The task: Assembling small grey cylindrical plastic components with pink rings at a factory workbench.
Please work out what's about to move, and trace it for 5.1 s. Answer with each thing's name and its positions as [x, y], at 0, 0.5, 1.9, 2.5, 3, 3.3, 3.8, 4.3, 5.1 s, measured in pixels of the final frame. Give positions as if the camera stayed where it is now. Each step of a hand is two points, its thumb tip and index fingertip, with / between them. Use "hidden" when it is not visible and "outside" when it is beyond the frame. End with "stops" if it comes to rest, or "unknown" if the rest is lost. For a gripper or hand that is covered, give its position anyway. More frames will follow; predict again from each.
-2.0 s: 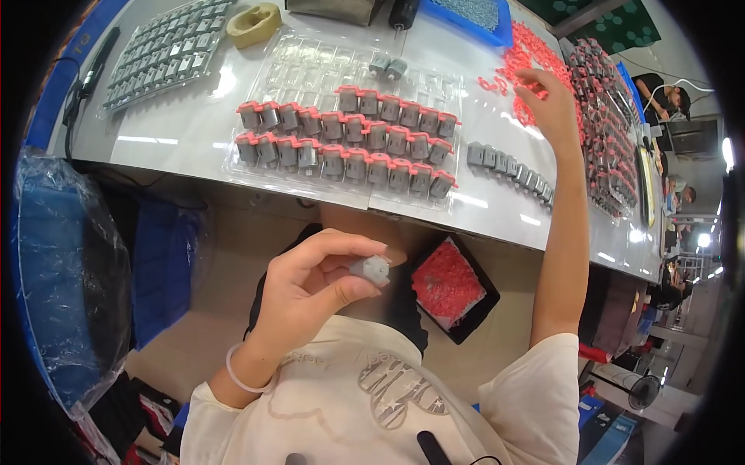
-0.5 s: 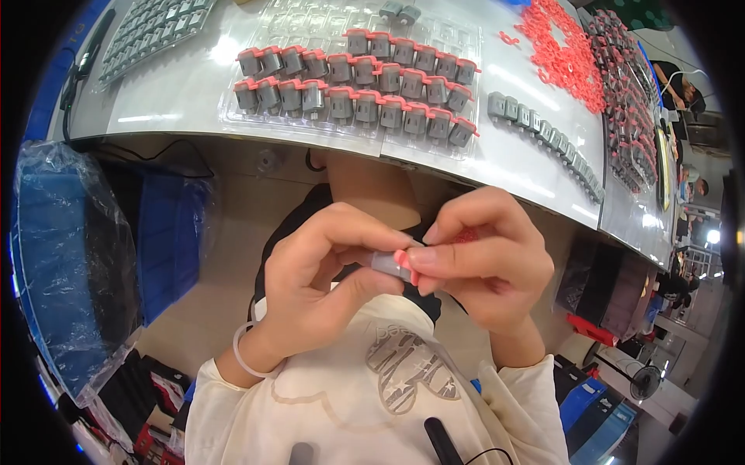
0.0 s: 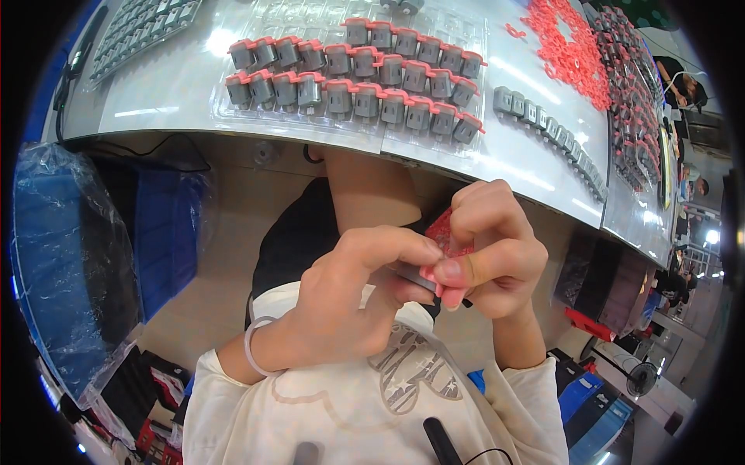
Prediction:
grey cylindrical motor: [413, 277] [364, 222] [332, 32] stops
grey cylindrical motor: [411, 5] [411, 5] outside [366, 181] [342, 185] [351, 204] [385, 221] [412, 252] [393, 266]
pink plastic ring: [433, 280] [379, 204] [332, 20] stops
pink plastic ring: hidden hidden hidden hidden hidden hidden [466, 173] [399, 237] [418, 273]
left hand: [414, 278]/[416, 242] [383, 256]/[347, 155] [281, 186]/[278, 142] [369, 199]/[387, 173] [335, 196]/[352, 176] [347, 224]/[365, 192] [374, 241]/[389, 207] [406, 273]/[418, 238] [411, 293]/[406, 248]
right hand: [432, 302]/[437, 274] [383, 230]/[380, 190] [436, 11]/outside [517, 83]/[513, 52] [517, 41]/[523, 38] [525, 40]/[527, 36] [489, 149]/[471, 127] [449, 211]/[415, 214] [414, 332]/[418, 248]

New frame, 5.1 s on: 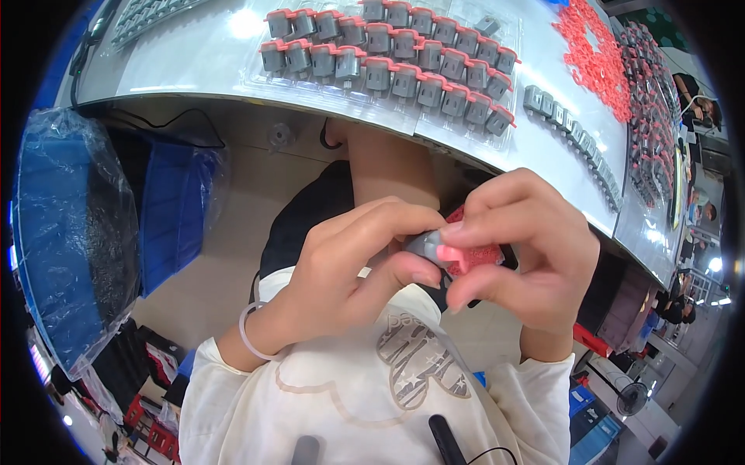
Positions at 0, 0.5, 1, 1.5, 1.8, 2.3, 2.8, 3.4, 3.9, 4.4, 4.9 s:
grey cylindrical motor: [426, 246] [432, 264] [440, 266] [436, 277] [423, 245] outside [349, 9] [352, 13] [354, 9] stops
grey cylindrical motor: [488, 26] [488, 26] [488, 26] [488, 26] [488, 26] [488, 26] [488, 26] [485, 31] [500, 19] [504, 12] [260, 31]
pink plastic ring: [452, 255] [447, 258] [451, 262] [447, 274] [438, 239] outside outside stops
left hand: [440, 276]/[439, 229] [432, 286]/[438, 238] [444, 285]/[443, 248] [448, 289]/[441, 260] [428, 275]/[426, 224] [295, 177]/[299, 180] [331, 192]/[330, 198] outside outside outside [282, 53]/[283, 31]
right hand: [444, 316]/[456, 227] [438, 317]/[452, 243] [454, 297]/[453, 246] [459, 296]/[458, 267] [437, 275]/[447, 229] outside outside [499, 41]/[484, 26] [503, 25]/[499, 16] [506, 23]/[513, 7] outside

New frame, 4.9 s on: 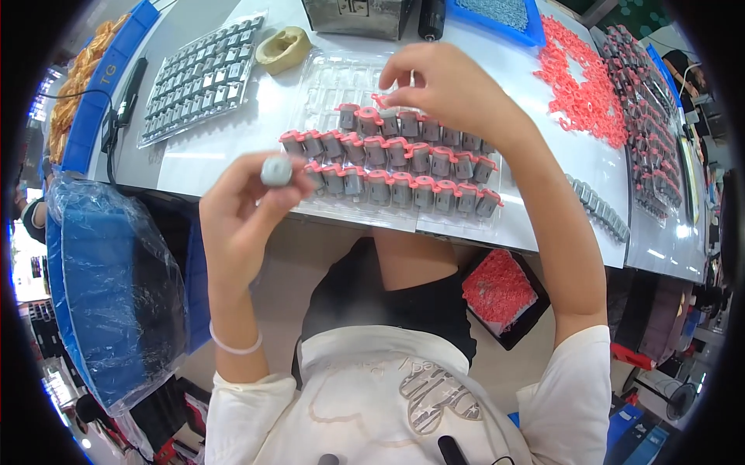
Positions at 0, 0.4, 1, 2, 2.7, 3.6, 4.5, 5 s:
grey cylindrical motor: [276, 172] [235, 232] [258, 245] [284, 247] [291, 249] [288, 249] [243, 154] [245, 152]
grey cylindrical motor: [390, 124] [390, 124] [390, 124] [390, 124] [385, 128] [380, 126] [378, 128] [364, 126]
pink plastic ring: [381, 100] [386, 94] [388, 109] [399, 95] [387, 113] [389, 112] [406, 113] [401, 114]
left hand: [297, 192]/[294, 168] [257, 241]/[252, 220] [276, 257]/[270, 235] [297, 261]/[292, 242] [302, 262]/[296, 242] [299, 262]/[295, 244] [250, 164]/[241, 153] [347, 112]/[349, 89]
right hand: [391, 91]/[394, 81] [392, 96]/[391, 90] [403, 104]/[393, 98] [401, 98]/[398, 90] [407, 115]/[397, 106] [393, 119]/[392, 103] [407, 120]/[397, 109] [413, 123]/[406, 112]

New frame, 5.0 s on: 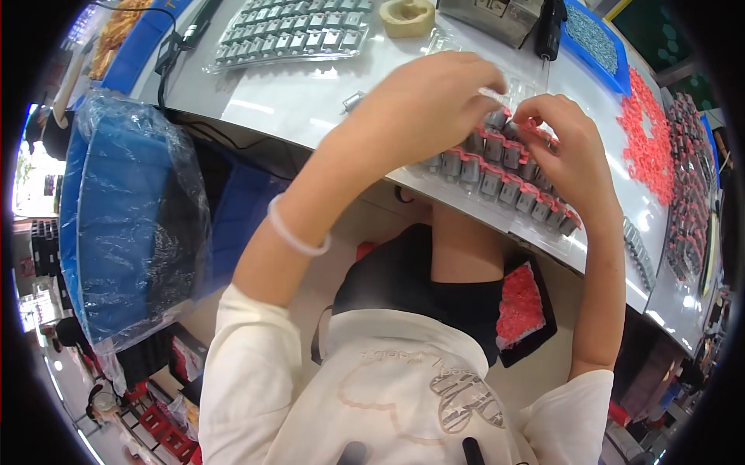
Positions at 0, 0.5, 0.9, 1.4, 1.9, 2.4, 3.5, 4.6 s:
grey cylindrical motor: [496, 120] [508, 130] [509, 127] [512, 132] [510, 130] hidden [513, 122] [514, 117]
pink plastic ring: [520, 120] [527, 119] [533, 119] [540, 118] [565, 131] [606, 160] [603, 146] [520, 109]
left hand: [486, 101]/[490, 81] [494, 110]/[496, 106] [492, 112]/[496, 106] [495, 118]/[498, 106] [498, 121]/[507, 114] [518, 129]/[508, 118] [513, 120]/[501, 109] [516, 118]/[511, 99]
right hand: [531, 132]/[528, 120] [529, 129]/[525, 113] [528, 126]/[529, 107] [540, 127]/[538, 107] [569, 142]/[565, 118] [609, 167]/[611, 146] [605, 152]/[605, 148] [532, 134]/[531, 109]

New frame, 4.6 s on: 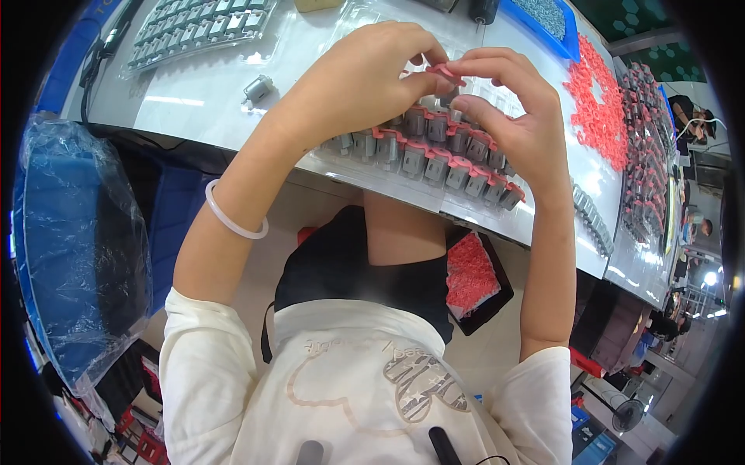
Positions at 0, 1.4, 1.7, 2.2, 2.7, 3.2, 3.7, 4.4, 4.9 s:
grey cylindrical motor: [440, 84] [474, 343] [467, 357] [465, 362] [506, 243] [517, 166] [512, 146] [521, 165] [526, 173]
grey cylindrical motor: hidden [469, 120] [469, 120] [469, 120] [451, 99] [442, 90] [449, 88] [466, 64] [455, 78]
pink plastic ring: [447, 74] [491, 327] [482, 343] [478, 353] [521, 238] [531, 162] [524, 143] [535, 162] [538, 171]
left hand: [443, 84]/[437, 65] [470, 365]/[477, 335] [461, 374]/[468, 355] [444, 374]/[460, 363] [452, 144]/[462, 122] [443, 91]/[443, 77] [450, 90]/[472, 83] [467, 53]/[471, 52] [456, 76]/[453, 61]
right hand: [463, 102]/[460, 73] [457, 380]/[513, 325] [456, 387]/[503, 341] [450, 389]/[489, 348] [503, 264]/[522, 220] [519, 181]/[534, 145] [517, 158]/[531, 130] [525, 176]/[540, 146] [528, 188]/[542, 157]

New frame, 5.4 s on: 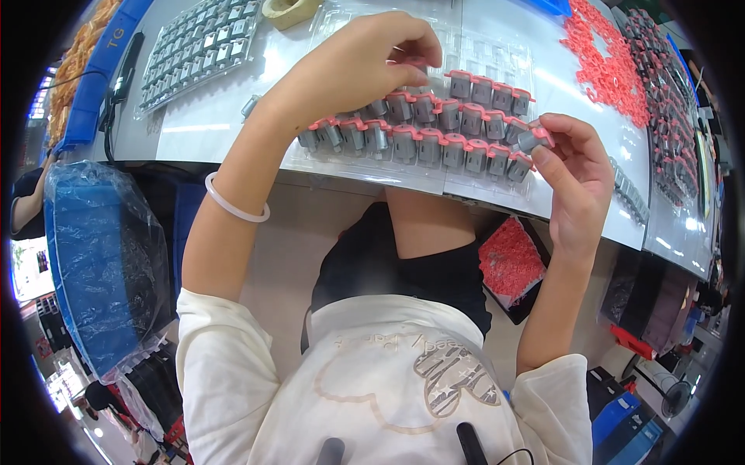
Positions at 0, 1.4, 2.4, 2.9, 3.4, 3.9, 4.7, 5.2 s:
grey cylindrical motor: [249, 106] [249, 106] [248, 111] [224, 139] [374, 273] [426, 278] [429, 300] [435, 312]
grey cylindrical motor: [531, 139] [438, 82] stops
pink plastic ring: [542, 135] [442, 72] stops
pink plastic ring: hidden hidden hidden hidden hidden [599, 34] [445, 298] [459, 305]
left hand: [424, 75]/[432, 58] [429, 73]/[430, 60] [265, 110]/[264, 84] [230, 144]/[229, 119] [378, 305]/[371, 276] [427, 302]/[425, 262] [440, 329]/[424, 270] [446, 346]/[427, 275]
right hand: [536, 151]/[545, 118] [452, 82]/[456, 69] [439, 74]/[414, 59] [565, 72]/[556, 46] [571, 42]/[572, 36] [598, 35]/[599, 36] [454, 317]/[463, 300] [455, 338]/[452, 311]

